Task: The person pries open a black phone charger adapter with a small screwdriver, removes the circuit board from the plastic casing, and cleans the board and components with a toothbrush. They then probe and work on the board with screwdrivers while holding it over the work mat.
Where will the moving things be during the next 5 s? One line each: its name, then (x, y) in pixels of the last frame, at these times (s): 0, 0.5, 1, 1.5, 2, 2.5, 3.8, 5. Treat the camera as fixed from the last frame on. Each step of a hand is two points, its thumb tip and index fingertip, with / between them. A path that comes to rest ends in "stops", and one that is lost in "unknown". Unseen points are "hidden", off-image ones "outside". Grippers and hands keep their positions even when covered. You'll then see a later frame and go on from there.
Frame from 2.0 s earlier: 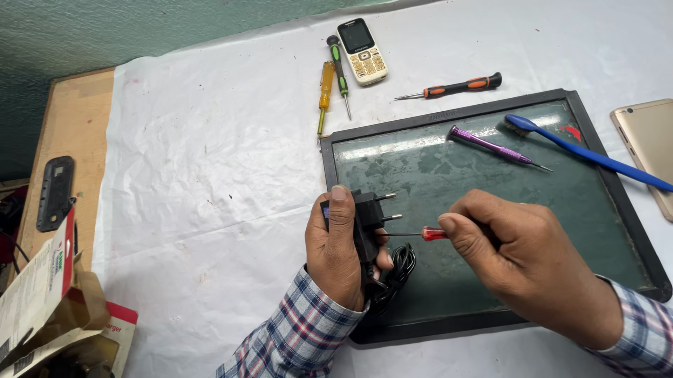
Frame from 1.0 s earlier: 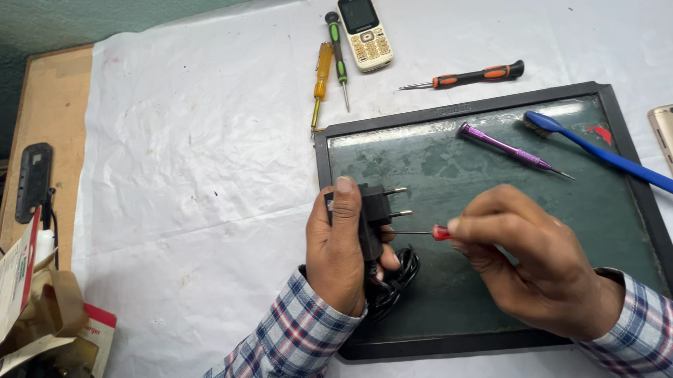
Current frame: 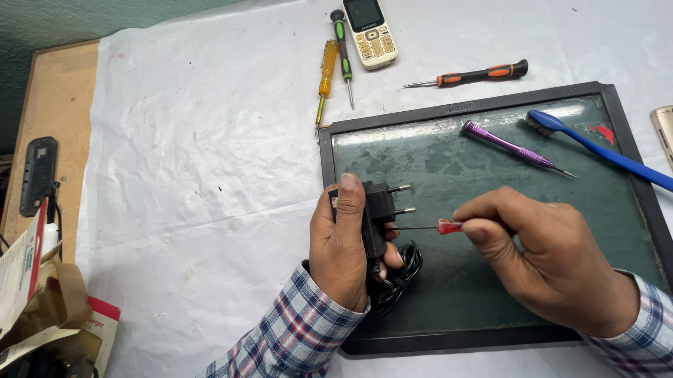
black charger with circuit board and cable: (374, 216) (374, 216) (374, 215) (377, 216) (375, 216) (376, 216) (364, 216) (399, 216)
red-handled screwdriver: (449, 226) (458, 222) (461, 223) (448, 227) (455, 231) (451, 227) (500, 193) (449, 171)
left hand: (345, 177)/(372, 198) (344, 176)/(369, 200) (344, 176)/(372, 200) (347, 178)/(373, 200) (345, 176)/(371, 198) (346, 178)/(371, 199) (335, 186)/(363, 197) (390, 209)/(389, 203)
right hand: (470, 236)/(461, 215) (470, 229)/(466, 193) (453, 270)/(471, 197) (459, 250)/(469, 234) (468, 245)/(487, 259) (465, 249)/(474, 239) (490, 203)/(488, 193) (442, 237)/(441, 224)

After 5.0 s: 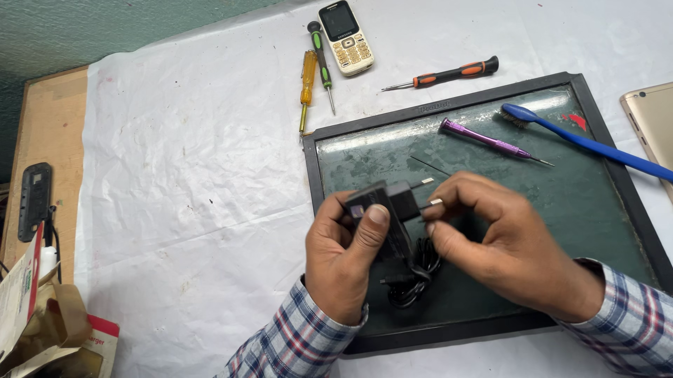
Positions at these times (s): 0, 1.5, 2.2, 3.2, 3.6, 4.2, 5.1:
black charger with circuit board and cable: (389, 215) (416, 234) (414, 284) (407, 263) (412, 263) (396, 275) (415, 248)
red-handled screwdriver: (433, 168) (479, 163) stops
left hand: (378, 210)/(379, 204) (401, 221)/(409, 216) (381, 217)/(410, 252) (367, 210)/(395, 236) (368, 213)/(402, 245) (379, 219)/(409, 232) (381, 229)/(415, 235)
right hand: (432, 234)/(430, 220) (450, 212)/(436, 212) (425, 253)/(434, 288) (406, 299)/(433, 311) (416, 292)/(436, 315) (421, 293)/(393, 254) (414, 265)/(414, 245)

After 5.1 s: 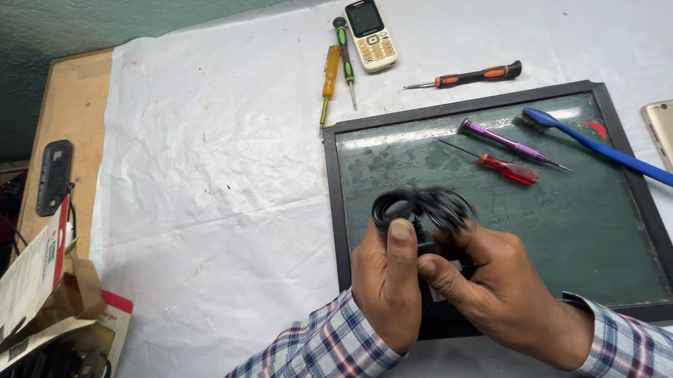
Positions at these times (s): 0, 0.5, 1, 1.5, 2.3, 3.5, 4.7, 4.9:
black charger with circuit board and cable: (426, 247) (430, 274) (440, 257) (407, 211) (407, 219) (442, 235) stops
purple precision screwdriver: (512, 145) (512, 145) (512, 145) (512, 145) (507, 127) (500, 150) stops
orange and black screwdriver: (469, 77) (469, 77) (469, 77) (469, 77) (469, 77) (555, 201) (539, 245) (543, 247)
left hand: (395, 225)/(426, 234) (402, 222)/(431, 239) (420, 218)/(428, 232) (393, 200)/(383, 200) (431, 245)/(373, 192) (453, 277)/(411, 202) (461, 268)/(417, 203) (460, 266)/(416, 205)
right hand: (424, 263)/(424, 244) (436, 262)/(444, 286) (460, 220)/(462, 275) (522, 176)/(534, 157) (527, 145)/(539, 138) (562, 214)/(561, 188) (484, 241)/(474, 215) (491, 240)/(479, 217)

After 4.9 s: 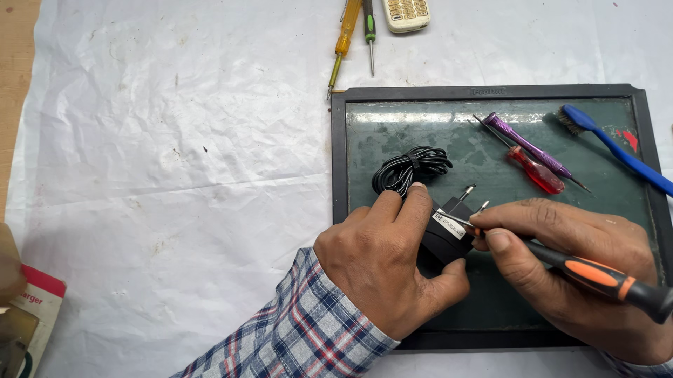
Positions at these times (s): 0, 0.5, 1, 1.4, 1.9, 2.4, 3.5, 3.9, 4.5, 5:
black charger with circuit board and cable: (446, 233) (447, 231) (447, 233) (437, 226) (449, 237) (438, 290) (424, 239) (417, 232) (395, 185) (397, 185)
black charger casing shell: hidden hidden hidden hidden hidden hidden (394, 240) (385, 232) (372, 197) (381, 204)
orange and black screwdriver: (559, 260) (582, 290) (600, 305) (540, 168) (490, 176) stops
left hand: (457, 266)/(417, 195) (454, 266)/(416, 195) (454, 267)/(416, 198) (450, 263)/(401, 195) (438, 245)/(414, 209) (426, 214)/(422, 234) (383, 169)/(414, 205) (367, 169)/(408, 200) (361, 165)/(380, 165) (368, 171)/(377, 163)
right hand: (494, 243)/(482, 216) (517, 267)/(496, 243) (547, 284)/(525, 265) (523, 197)/(551, 221) (471, 259)/(475, 206) (449, 217)/(453, 240) (446, 174)/(422, 226) (457, 171)/(422, 199) (414, 252)/(431, 222) (416, 240)/(423, 217)

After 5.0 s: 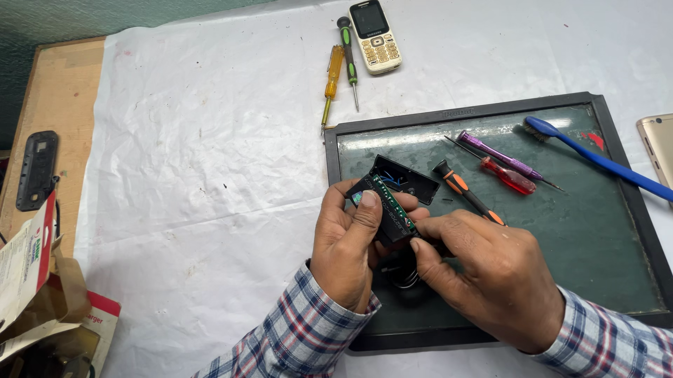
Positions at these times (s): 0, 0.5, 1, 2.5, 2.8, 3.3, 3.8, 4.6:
black charger with circuit board and cable: (391, 202) (389, 199) (391, 201) (443, 188) (469, 177) (422, 177) (427, 220) (430, 232)
black charger casing shell: (383, 220) (382, 218) (383, 217) (350, 190) (318, 180) (315, 175) (310, 180) (298, 188)
left hand: (367, 191)/(377, 184) (364, 191)/(373, 183) (369, 199)/(370, 193) (337, 175)/(338, 155) (304, 171)/(321, 146) (326, 178)/(310, 146) (383, 231)/(385, 175) (400, 253)/(389, 222)
right hand: (416, 250)/(420, 228) (418, 246)/(422, 251) (424, 233)/(424, 216) (466, 189)/(464, 195) (491, 176)/(493, 179) (442, 204)/(463, 212) (437, 277)/(436, 262) (465, 221)/(458, 175)

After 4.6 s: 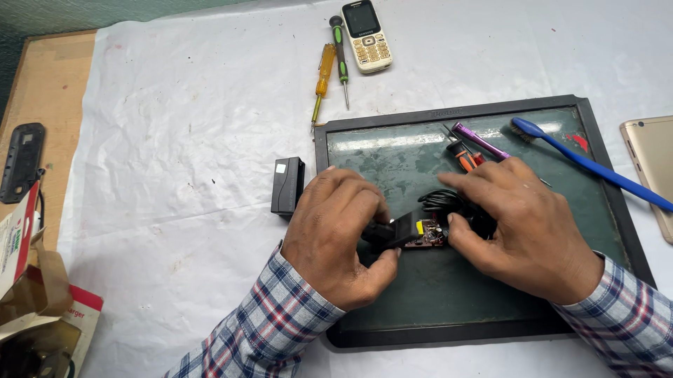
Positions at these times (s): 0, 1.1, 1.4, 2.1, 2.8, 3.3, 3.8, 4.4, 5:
left hand: (388, 252)/(377, 221) (387, 246)/(394, 179) (381, 240)/(392, 165) (374, 233)/(389, 159) (375, 238)/(388, 165) stops
right hand: (453, 221)/(448, 175) (508, 236)/(531, 241) (510, 227)/(532, 237) (512, 222)/(534, 236) (521, 218)/(541, 235) (523, 220)/(541, 236) (521, 220)/(541, 237) (523, 216)/(542, 233) (528, 219)/(546, 237)

